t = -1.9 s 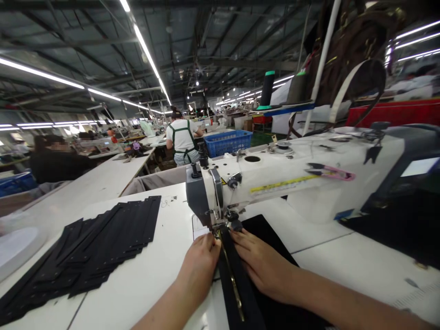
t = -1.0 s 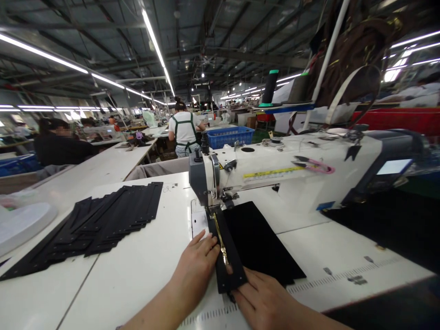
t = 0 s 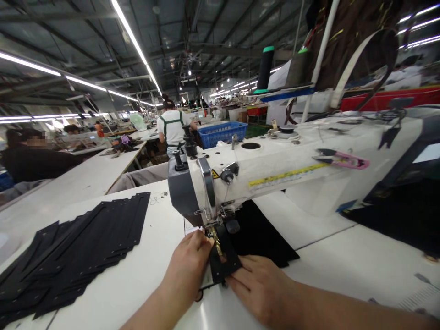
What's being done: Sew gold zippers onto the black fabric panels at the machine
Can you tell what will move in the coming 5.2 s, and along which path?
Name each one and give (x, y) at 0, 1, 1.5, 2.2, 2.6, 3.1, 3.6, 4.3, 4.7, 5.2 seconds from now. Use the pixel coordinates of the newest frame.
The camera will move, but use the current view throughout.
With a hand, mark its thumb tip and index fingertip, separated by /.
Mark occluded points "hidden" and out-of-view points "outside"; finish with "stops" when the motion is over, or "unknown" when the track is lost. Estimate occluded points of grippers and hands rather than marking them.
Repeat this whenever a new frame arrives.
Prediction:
black fabric panel with gold zipper: (246, 238) (233, 247) (238, 252) (243, 239) (243, 235) (240, 234) (241, 227) (235, 220) stops
left hand: (208, 249)/(215, 249) (211, 277)/(222, 258) (212, 271)/(225, 258) (218, 275)/(227, 269) (217, 265)/(226, 260) (214, 278)/(223, 274) (211, 262)/(220, 259) (212, 245)/(214, 245) (209, 245)/(213, 245) (207, 246)/(213, 246)
right hand: (234, 285)/(228, 288) (223, 238)/(222, 240) (223, 224)/(225, 230) (234, 285)/(225, 285) (234, 273)/(226, 277) (240, 278)/(228, 276) (232, 263)/(223, 264) (227, 246)/(220, 248) stops

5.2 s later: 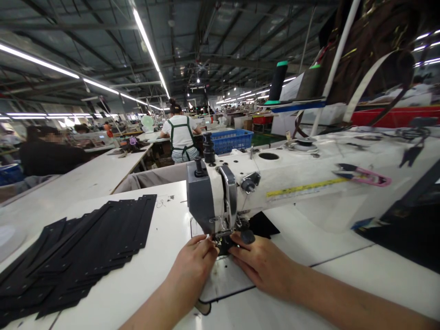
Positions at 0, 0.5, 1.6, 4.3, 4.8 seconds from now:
black fabric panel with gold zipper: (245, 229) (254, 234) (262, 246) (264, 270) (268, 262)
left hand: (216, 254)/(222, 255) (219, 259)/(221, 255) (217, 258)/(223, 255) outside outside/(317, 314)
right hand: (236, 257)/(227, 257) (245, 280)/(238, 261) (269, 296)/(251, 270) unknown

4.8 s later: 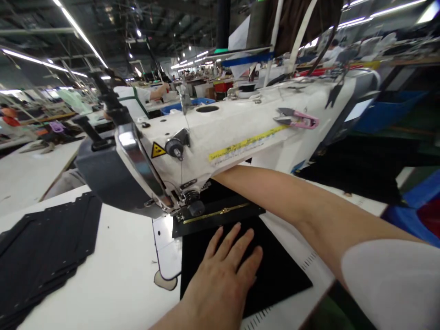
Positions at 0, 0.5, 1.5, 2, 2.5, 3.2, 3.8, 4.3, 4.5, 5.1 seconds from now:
left hand: (252, 275)/(265, 252) (187, 263)/(192, 255) (187, 239)/(188, 235) (184, 233)/(185, 233) (178, 231)/(183, 231) (175, 231)/(181, 231) (175, 228)/(177, 232) (175, 226)/(176, 227) (177, 228)/(178, 229) (180, 230)/(182, 232)

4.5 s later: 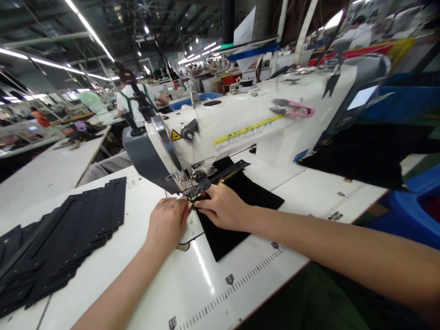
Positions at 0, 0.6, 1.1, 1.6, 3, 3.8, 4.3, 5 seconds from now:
black fabric panel with gold zipper: (228, 200) (228, 204) (227, 202) (218, 238) (228, 227) (234, 237) (234, 242) (233, 244)
left hand: (188, 204)/(189, 206) (191, 207)/(192, 210) (188, 205)/(191, 208) (192, 256)/(197, 240) (187, 236)/(192, 244) (192, 230)/(197, 222) (192, 223)/(199, 223) (191, 218)/(200, 212)
right hand: (200, 210)/(196, 207) (202, 205)/(195, 203) (200, 201)/(194, 198) (264, 271)/(235, 251) unknown

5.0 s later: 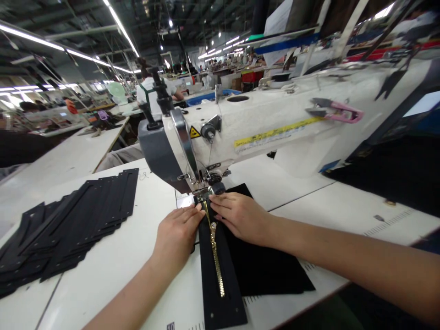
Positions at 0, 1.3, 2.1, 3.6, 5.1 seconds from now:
black fabric panel with gold zipper: (242, 255) (243, 241) (241, 244) (231, 220) (227, 205)
left hand: (199, 220)/(208, 214) (199, 217)/(206, 211) (204, 230)/(209, 223) (212, 256)/(214, 261) (201, 223)/(210, 219)
right hand: (216, 217)/(208, 207) (217, 209)/(209, 204) (220, 233)/(207, 214) (216, 252)/(228, 264) (208, 203)/(206, 203)

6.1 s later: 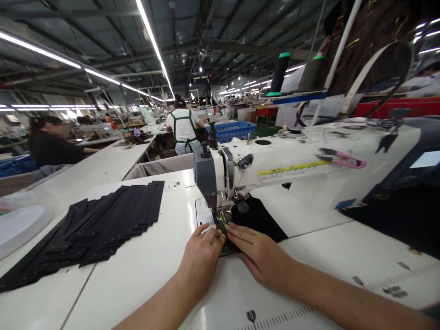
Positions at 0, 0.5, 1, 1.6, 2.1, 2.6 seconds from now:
black fabric panel with gold zipper: (246, 223) (247, 215) (246, 215) (242, 211) (240, 210) (238, 208)
left hand: (220, 241)/(228, 239) (223, 230)/(228, 229) (218, 240)/(226, 238) (219, 225)/(223, 225) (217, 222)/(221, 224) (216, 223)/(218, 225)
right hand: (240, 253)/(226, 237) (238, 237)/(222, 226) (233, 242)/(225, 227) (231, 226)/(223, 220) (230, 222)/(221, 222) (229, 222)/(221, 221)

